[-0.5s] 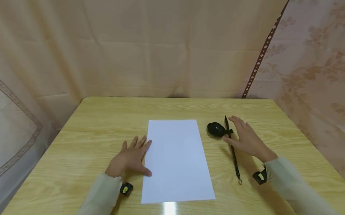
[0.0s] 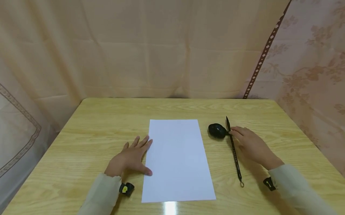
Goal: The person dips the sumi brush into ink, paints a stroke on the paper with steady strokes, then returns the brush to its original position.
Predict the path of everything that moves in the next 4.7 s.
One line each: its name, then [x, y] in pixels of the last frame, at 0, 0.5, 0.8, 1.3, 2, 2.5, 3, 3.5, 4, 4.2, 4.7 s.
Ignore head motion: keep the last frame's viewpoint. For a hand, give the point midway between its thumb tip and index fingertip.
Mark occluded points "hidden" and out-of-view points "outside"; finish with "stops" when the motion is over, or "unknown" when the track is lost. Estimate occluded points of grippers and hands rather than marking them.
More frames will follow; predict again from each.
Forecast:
black sumi brush with hanging loop: [233, 150] [234, 151] [234, 151] [235, 151] [234, 145] [230, 131] [225, 118] [230, 105] stops
right hand: [234, 138] [229, 142] [231, 146] [233, 148] [231, 139] [229, 128] [225, 115] [224, 108] stops

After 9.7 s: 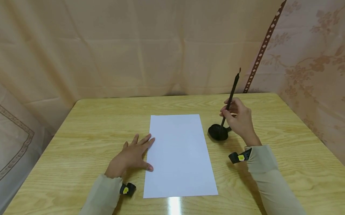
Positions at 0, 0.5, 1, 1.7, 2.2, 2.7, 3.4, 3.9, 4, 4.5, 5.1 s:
right hand: [224, 107] [226, 104] [227, 105] [227, 104] [227, 103] [227, 102] [230, 102] [229, 102] [228, 102] [228, 103] [231, 101]

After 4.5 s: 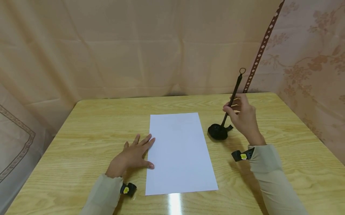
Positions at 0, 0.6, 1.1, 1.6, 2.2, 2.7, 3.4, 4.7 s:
black sumi brush with hanging loop: [232, 100] [235, 101] [232, 100] [233, 101] [238, 99] [235, 99] [239, 99] hidden
right hand: [228, 103] [231, 101] [228, 103] [229, 102] [234, 100] [230, 100] [235, 99] unknown

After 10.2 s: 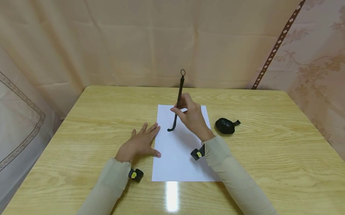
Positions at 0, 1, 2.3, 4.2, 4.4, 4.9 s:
black sumi brush with hanging loop: [179, 103] [186, 102] [197, 102] [205, 102] stops
right hand: [174, 105] [182, 105] [193, 104] [201, 103] stops

